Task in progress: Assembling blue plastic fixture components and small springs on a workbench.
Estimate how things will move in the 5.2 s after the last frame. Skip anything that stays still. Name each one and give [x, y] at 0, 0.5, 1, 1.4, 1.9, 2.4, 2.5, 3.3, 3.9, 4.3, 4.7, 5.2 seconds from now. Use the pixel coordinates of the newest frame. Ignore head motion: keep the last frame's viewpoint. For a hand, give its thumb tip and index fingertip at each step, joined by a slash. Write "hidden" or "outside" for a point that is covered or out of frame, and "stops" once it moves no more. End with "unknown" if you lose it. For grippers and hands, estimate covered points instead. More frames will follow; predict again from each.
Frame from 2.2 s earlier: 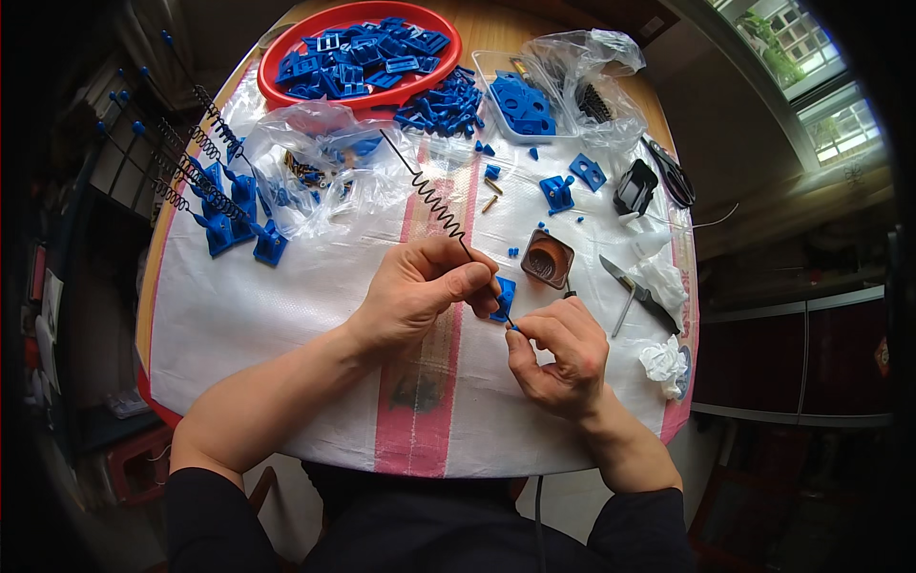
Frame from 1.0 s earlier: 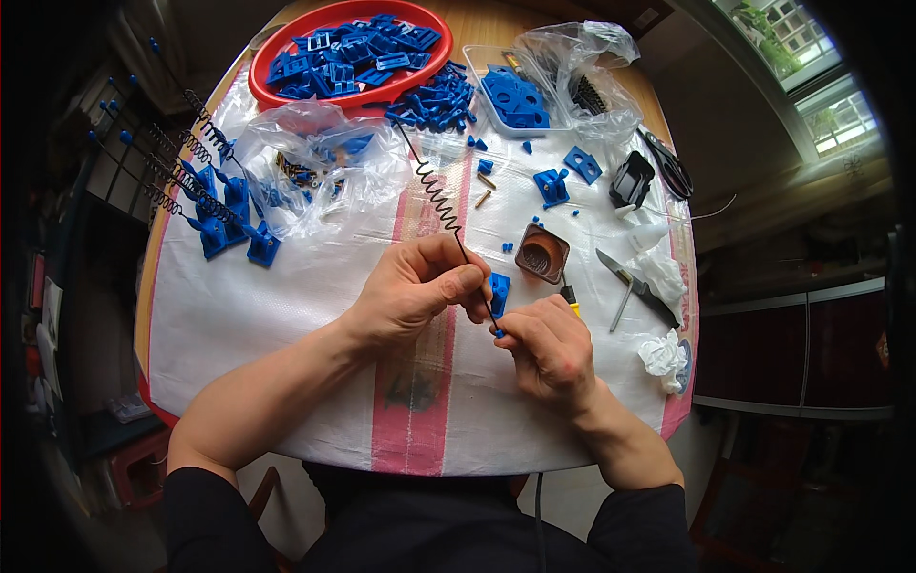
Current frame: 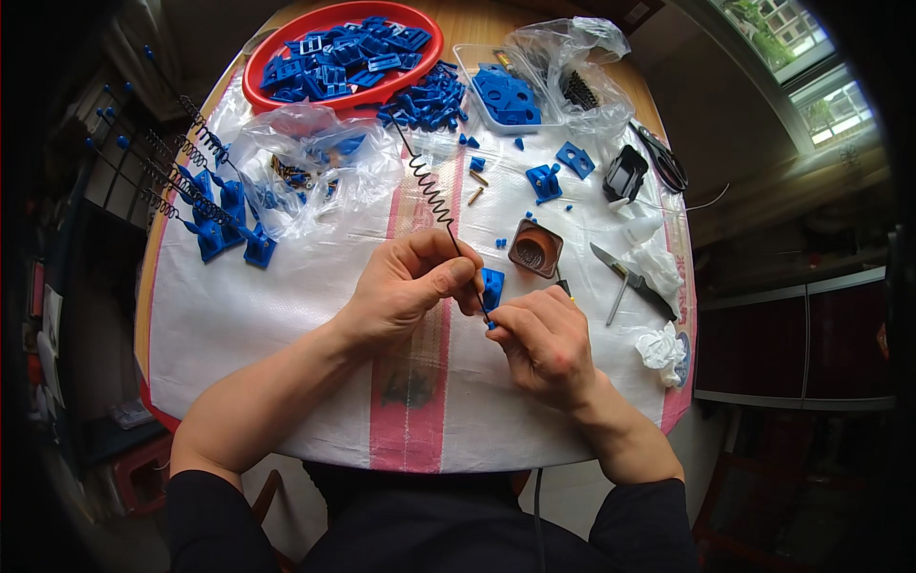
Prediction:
black coiled spring rod: [432, 192] [422, 190] [433, 190] [433, 189] [436, 191] [437, 198] [436, 206] [497, 330] [567, 280] [579, 303] [567, 314] [559, 310]
small blue end cap: [491, 325] [493, 323] [470, 334] [469, 334] [476, 337] [491, 335] [498, 344] [358, 410] [583, 238] [744, 347] [741, 341] [732, 315]
blue square plastic base: [488, 289] [488, 289] [488, 289] [488, 289] [488, 289] [488, 289] [488, 289] [488, 289] [488, 289] [487, 294] [491, 319] [492, 321]
left hand: [464, 262]/[472, 266] [457, 257]/[472, 258] [452, 258]/[469, 259] [452, 258]/[470, 259] [460, 263]/[476, 264] [467, 264]/[483, 272] [460, 262]/[473, 279] [448, 369]/[409, 371] [453, 267]/[455, 282] [476, 301]/[493, 270] [480, 317]/[493, 303] [482, 316]/[495, 303]
right hand: [490, 329]/[498, 319] [490, 335]/[500, 322] [486, 342]/[500, 332] [483, 344]/[498, 334] [481, 351]/[499, 341] [484, 348]/[501, 338] [483, 353]/[505, 337] [529, 310]/[526, 283] [542, 293]/[556, 264] [553, 308]/[559, 276] [543, 318]/[546, 290] [537, 316]/[539, 288]

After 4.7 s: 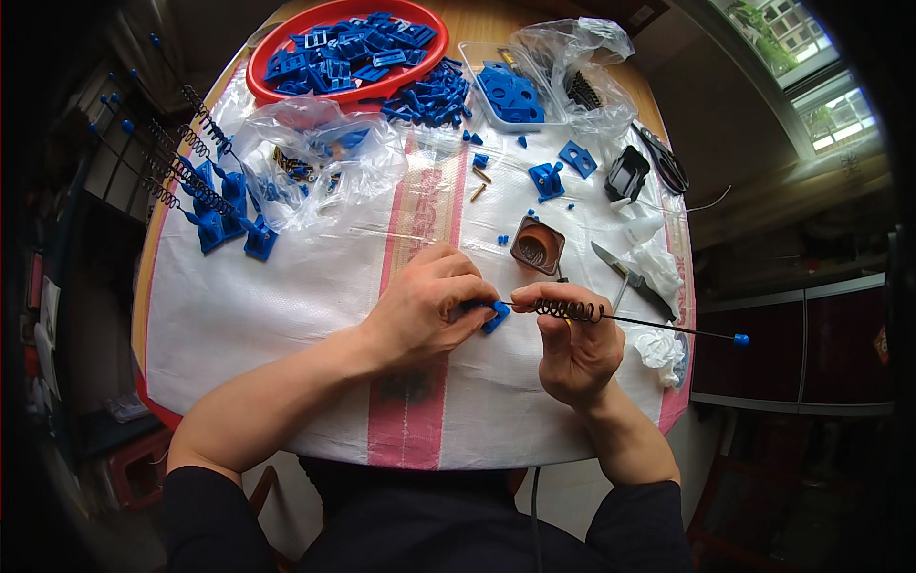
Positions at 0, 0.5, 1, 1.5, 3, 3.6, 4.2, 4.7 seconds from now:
black coiled spring rod: [568, 311] [561, 307] [552, 306] [541, 307] [521, 295] [523, 281] [524, 275] [539, 290]
small blue end cap: [741, 340] [733, 314] [720, 307] [686, 310] [634, 297] [639, 235] [637, 218] [679, 254]
right hand: [545, 314]/[548, 286] [538, 312]/[541, 284] [519, 312]/[528, 287] [506, 316]/[518, 299] [497, 319]/[505, 300] [498, 320]/[504, 298] [506, 324]/[512, 271] [514, 302]/[525, 281]

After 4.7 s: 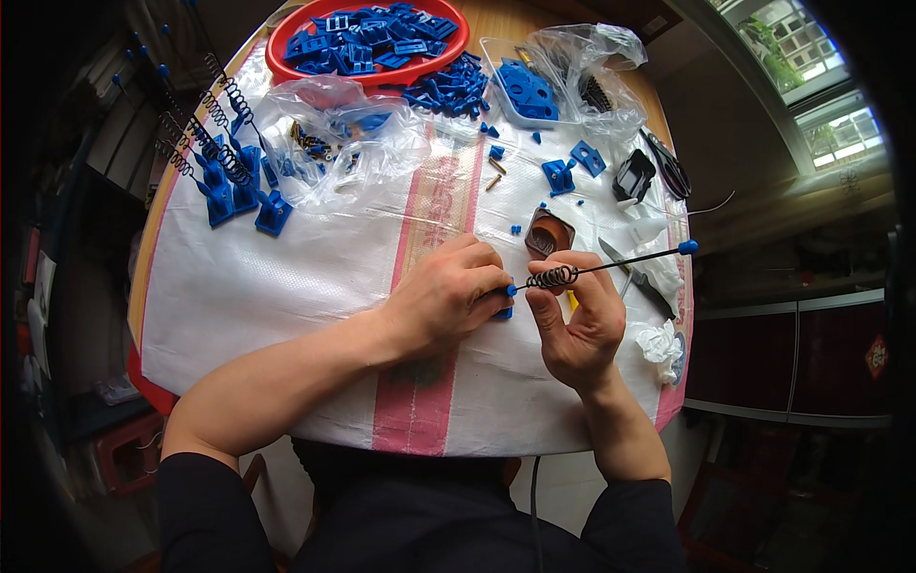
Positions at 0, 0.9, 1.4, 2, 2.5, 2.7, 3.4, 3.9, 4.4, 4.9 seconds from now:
black coiled spring rod: [554, 276] [555, 278] [554, 274] [546, 254] [552, 253] [555, 254] [554, 254] [555, 254] [555, 255] [548, 256]
small blue end cap: [687, 248] [694, 249] [685, 237] [666, 203] [672, 200] [675, 202] [672, 202] [674, 202] [674, 203] [667, 204]
blue square plastic base: [505, 304] [505, 304] [505, 303] [499, 289] [499, 288] [502, 289] [499, 289] [500, 290] [500, 290] [493, 285]
left hand: [502, 305]/[506, 286] [504, 304]/[505, 287] [504, 304]/[507, 286] [495, 288]/[501, 269] [499, 289]/[508, 267] [502, 290]/[510, 268] [500, 290]/[508, 268] [501, 290]/[508, 269] [501, 291]/[508, 270] [496, 281]/[511, 248]
right hand: [528, 287]/[540, 267] [526, 289]/[537, 269] [522, 289]/[532, 268] [572, 245]/[573, 232] [545, 147]/[540, 146] [537, 139]/[533, 145] [505, 155]/[493, 143] [507, 156]/[501, 149] [506, 118]/[512, 108] [652, 201]/[655, 193]

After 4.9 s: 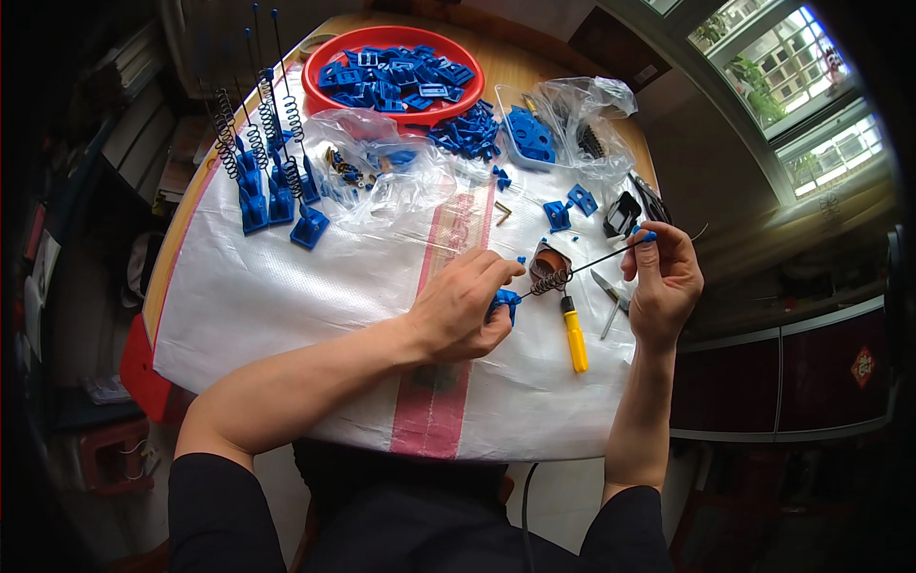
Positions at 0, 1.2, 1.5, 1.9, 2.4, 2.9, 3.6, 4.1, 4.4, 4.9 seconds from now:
black coiled spring rod: [551, 281] [550, 281] [551, 281] [609, 280] [612, 286] [602, 283] [593, 285] [579, 288] [574, 284] [569, 280]
small blue end cap: [650, 236] [647, 236] [650, 234] [749, 259] [753, 280] [744, 272] [731, 268] [719, 285] [702, 254] [690, 233]
left hand: [505, 303]/[520, 274] [498, 263]/[507, 255] [508, 282]/[512, 278] [511, 290]/[520, 282] [514, 304]/[522, 287] [519, 304]/[524, 282] [521, 303]/[525, 290] [510, 298]/[516, 277] [509, 313]/[521, 279] [513, 312]/[517, 296]
right hand: [637, 234]/[640, 227] [536, 308]/[545, 276] [525, 301]/[530, 278] [569, 294]/[577, 268] [576, 295]/[585, 265] [568, 294]/[574, 267] [558, 297]/[565, 270] [548, 299]/[552, 276] [548, 300]/[550, 273] [541, 298]/[545, 272]

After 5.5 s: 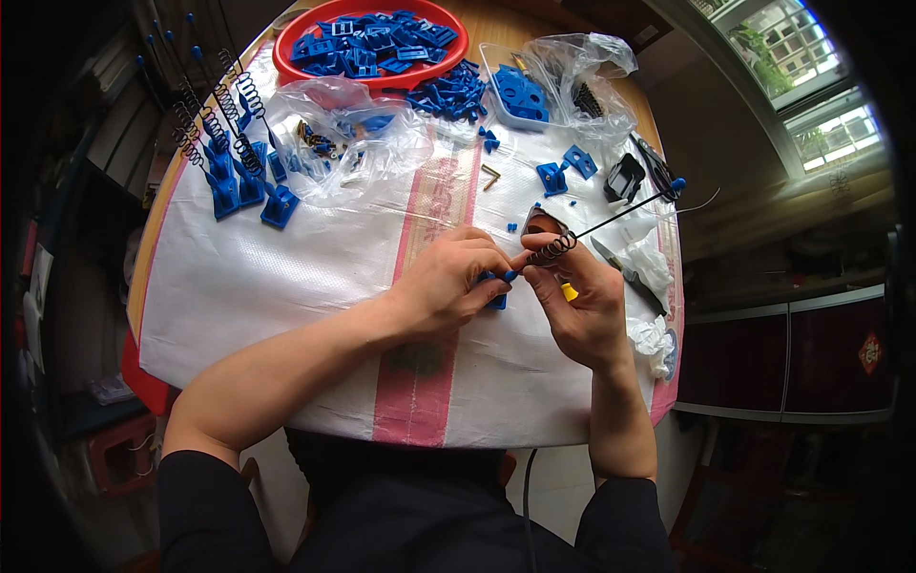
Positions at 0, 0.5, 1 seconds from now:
black coiled spring rod: [552, 248] [573, 222] [573, 221]
small blue end cap: [677, 185] [643, 133] [643, 131]
blue square plastic base: [494, 289] [497, 331] [494, 328]
small blue cone sleeve: [510, 275] [523, 290] [522, 288]
left hand: [501, 290]/[508, 272] [518, 312]/[516, 314] [518, 309]/[517, 315]
right hand: [530, 272]/[528, 242] [546, 260]/[538, 246] [547, 257]/[533, 242]

